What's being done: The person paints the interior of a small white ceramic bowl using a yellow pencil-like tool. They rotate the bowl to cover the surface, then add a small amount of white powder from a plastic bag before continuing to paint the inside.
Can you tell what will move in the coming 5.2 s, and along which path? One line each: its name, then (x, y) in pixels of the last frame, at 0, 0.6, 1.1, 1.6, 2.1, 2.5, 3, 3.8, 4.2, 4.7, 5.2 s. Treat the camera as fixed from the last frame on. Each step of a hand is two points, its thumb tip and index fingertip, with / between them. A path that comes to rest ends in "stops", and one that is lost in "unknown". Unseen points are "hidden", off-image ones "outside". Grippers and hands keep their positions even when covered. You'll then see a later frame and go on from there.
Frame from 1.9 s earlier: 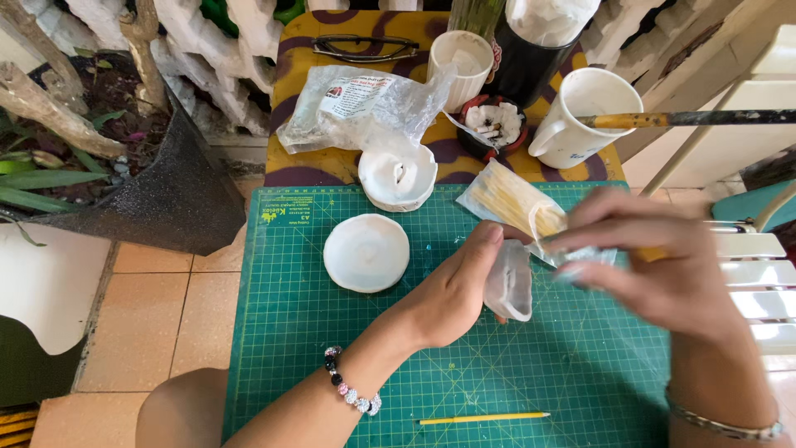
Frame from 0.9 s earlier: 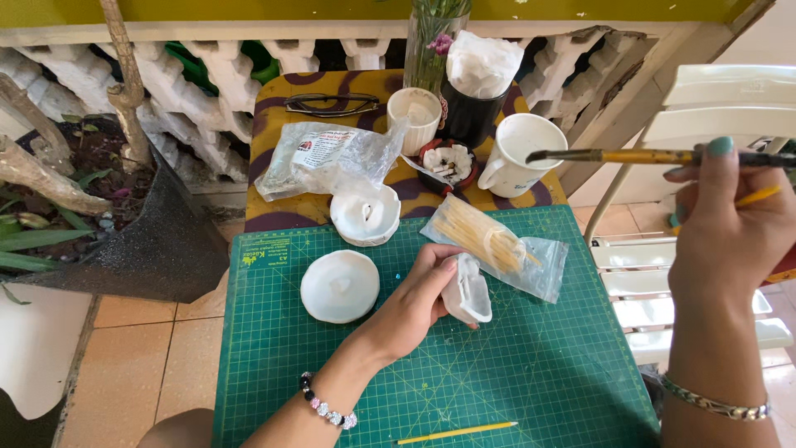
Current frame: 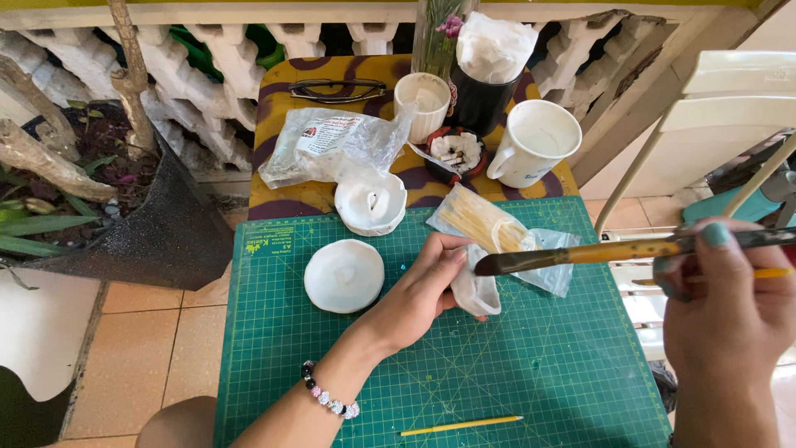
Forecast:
small white notched clay bowl: (478, 285) (477, 282) (479, 282) (480, 281) (482, 286) (481, 285) (479, 290) (476, 300) (477, 302) (471, 296) (470, 298)
yellow flat-tipped sculpting tool: (718, 277) (666, 162) (585, 256) (584, 257) (580, 260) (577, 265) (571, 266) (572, 268) stops
large black and yellow paintbrush: (659, 249) (664, 122) (607, 145) stops
left hand: (460, 255)/(474, 258) (461, 255)/(477, 256) (464, 253)/(479, 257) (467, 254)/(486, 255) (472, 258)/(490, 255) (470, 253)/(487, 260) (469, 250)/(488, 268) (474, 255)/(489, 284) (475, 256)/(491, 285) (465, 247)/(496, 306) (467, 249)/(485, 302)
right hand: (713, 232)/(700, 236) (631, 117)/(613, 149) (621, 214)/(578, 251) (586, 254)/(571, 256) (577, 254)/(566, 258) (572, 259)/(564, 263) (570, 262)/(559, 265) (567, 263)/(554, 266) (569, 263)/(554, 267) (559, 272)/(550, 268) (559, 268)/(550, 264)

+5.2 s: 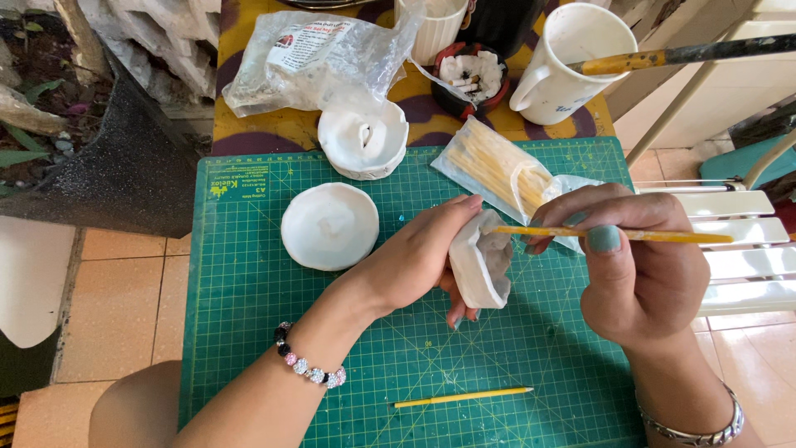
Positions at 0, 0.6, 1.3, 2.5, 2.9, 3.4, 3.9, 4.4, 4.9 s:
yellow flat-tipped sculpting tool: (613, 234) (613, 229) (613, 232) (611, 215) (601, 208) (602, 217) (607, 209) (607, 224) (604, 221)
left hand: (480, 201)/(497, 265) (480, 200)/(496, 266) (483, 198)/(491, 288) (484, 208)/(488, 282) (485, 210)/(495, 272) (487, 212)/(496, 267) (485, 215)/(499, 260) (482, 205)/(496, 268) (481, 206)/(494, 279)
right hand: (604, 228)/(588, 222) (615, 225)/(597, 223) (614, 231)/(591, 225) (615, 209)/(594, 215) (610, 203)/(591, 202) (607, 211)/(589, 213) (611, 205)/(594, 205) (611, 222)/(589, 224) (607, 218)/(585, 217)

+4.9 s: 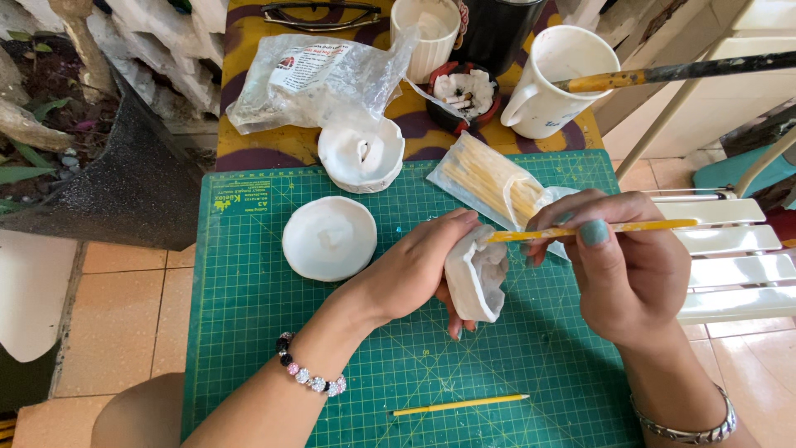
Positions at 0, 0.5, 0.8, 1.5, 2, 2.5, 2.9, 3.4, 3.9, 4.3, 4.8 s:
small white notched clay bowl: (476, 274) (477, 275) (477, 273) (476, 272) (476, 273) (485, 262) (487, 264) (485, 260) (476, 221) (464, 210) (464, 216)
yellow flat-tipped sculpting tool: (591, 230) (588, 232) (585, 238) (586, 235) (586, 226) (594, 239) (588, 235) (584, 242) (588, 208) (568, 214) (561, 213)
left hand: (475, 217)/(488, 288) (476, 219)/(487, 287) (476, 219)/(490, 283) (473, 218)/(490, 274) (475, 219)/(492, 272) (470, 206)/(502, 236) (471, 208)/(504, 237) (467, 206)/(501, 235) (448, 187)/(474, 184) (435, 173)/(463, 165) (439, 177)/(471, 168)
right hand: (593, 227)/(573, 227) (594, 228)/(574, 230) (590, 237)/(575, 234) (594, 231)/(578, 231) (591, 224)/(575, 224) (594, 243)/(574, 234) (589, 236)/(567, 232) (587, 243)/(565, 238) (589, 210)/(563, 198) (561, 214)/(546, 210) (549, 211)/(533, 213)

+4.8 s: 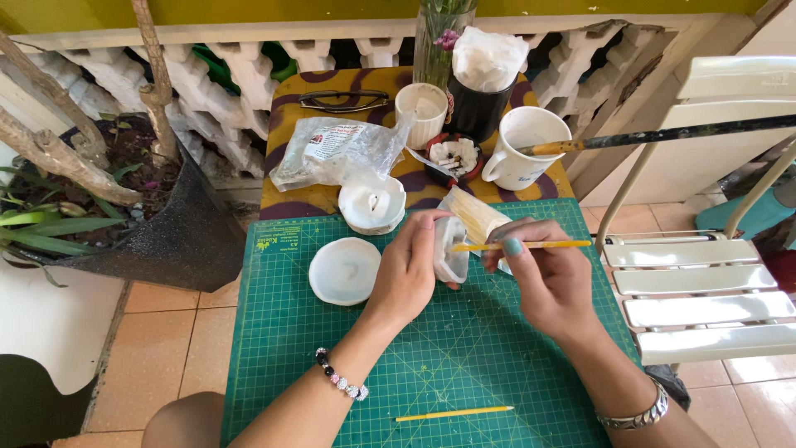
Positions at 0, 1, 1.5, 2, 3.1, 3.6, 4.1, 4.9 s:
small white notched clay bowl: (450, 250) (455, 256) (456, 259) (456, 262) (448, 271) (451, 273) (454, 273) (459, 278)
yellow flat-tipped sculpting tool: (521, 245) (529, 235) (533, 240) (529, 252) (511, 257) (509, 256) (516, 253) (527, 251)
left hand: (429, 220)/(455, 212) (428, 225)/(460, 216) (428, 225)/(462, 218) (431, 227)/(466, 220) (424, 223)/(471, 256) (427, 222)/(471, 259) (436, 221)/(475, 259) (443, 229)/(475, 257)
right hand: (511, 244)/(500, 246) (524, 233)/(511, 237) (524, 239)/(512, 240) (516, 251)/(506, 253) (496, 263)/(498, 256) (496, 262)/(496, 250) (502, 261)/(503, 252) (512, 252)/(512, 252)

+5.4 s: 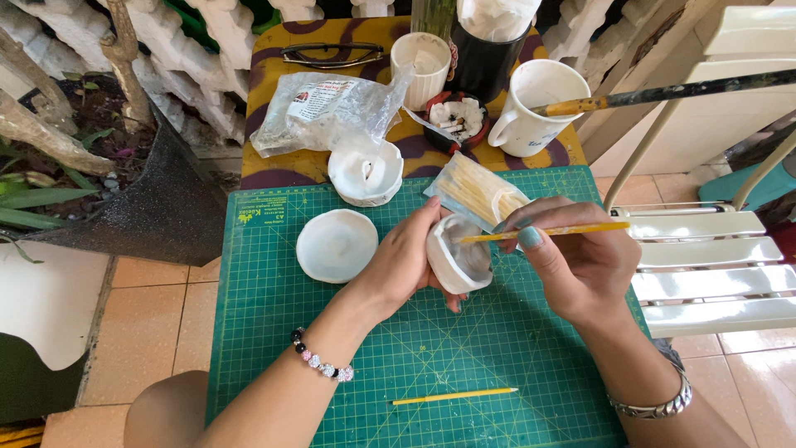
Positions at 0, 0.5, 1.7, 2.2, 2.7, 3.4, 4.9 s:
yellow flat-tipped sculpting tool: (542, 233) (527, 239) (530, 239) (571, 221) (572, 227) (550, 234) (553, 229)
left hand: (436, 200)/(476, 235) (435, 194)/(481, 229) (438, 193)/(483, 230) (440, 198)/(490, 228) (448, 203)/(484, 207) (445, 202)/(478, 208) (456, 214)/(484, 225)
right hand: (525, 234)/(529, 231) (508, 245)/(514, 233) (513, 244)/(519, 235) (567, 216)/(564, 221) (570, 224)/(565, 223) (544, 237)/(538, 235) (545, 233)/(546, 232)

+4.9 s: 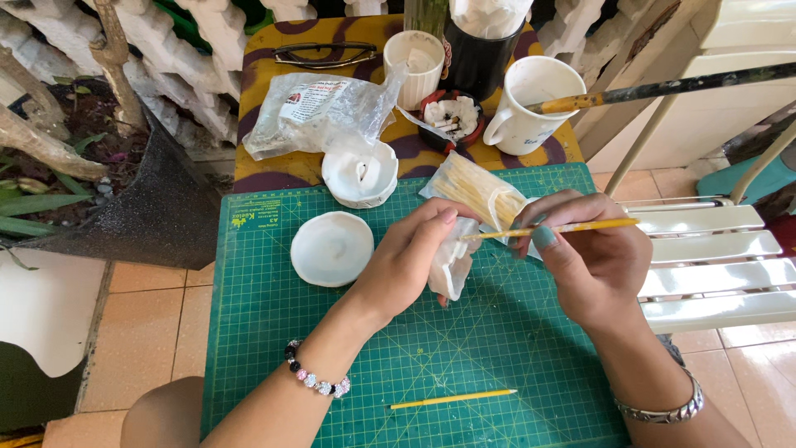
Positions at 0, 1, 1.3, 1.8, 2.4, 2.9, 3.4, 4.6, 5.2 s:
small white notched clay bowl: (453, 259) (455, 255) (455, 252) (450, 246) (455, 262) (459, 271) (459, 267) (465, 277) (461, 278)
yellow flat-tipped sculpting tool: (550, 229) (547, 244) (551, 249) (595, 215) (581, 221) (558, 228) (556, 222) (536, 217) (548, 220)
left hand: (451, 215)/(480, 226) (449, 215)/(472, 226) (448, 215)/(471, 225) (429, 204)/(469, 209) (437, 202)/(495, 223) (432, 201)/(508, 220) (428, 201)/(502, 211) (441, 209)/(510, 222) (439, 208)/(512, 225)
right hand: (542, 233)/(542, 232) (536, 244)/(535, 245) (540, 250)/(540, 247) (582, 206)/(589, 213) (587, 217)/(580, 214) (565, 231)/(555, 230) (559, 226)/(551, 223) (541, 205)/(543, 230) (561, 217)/(542, 217)

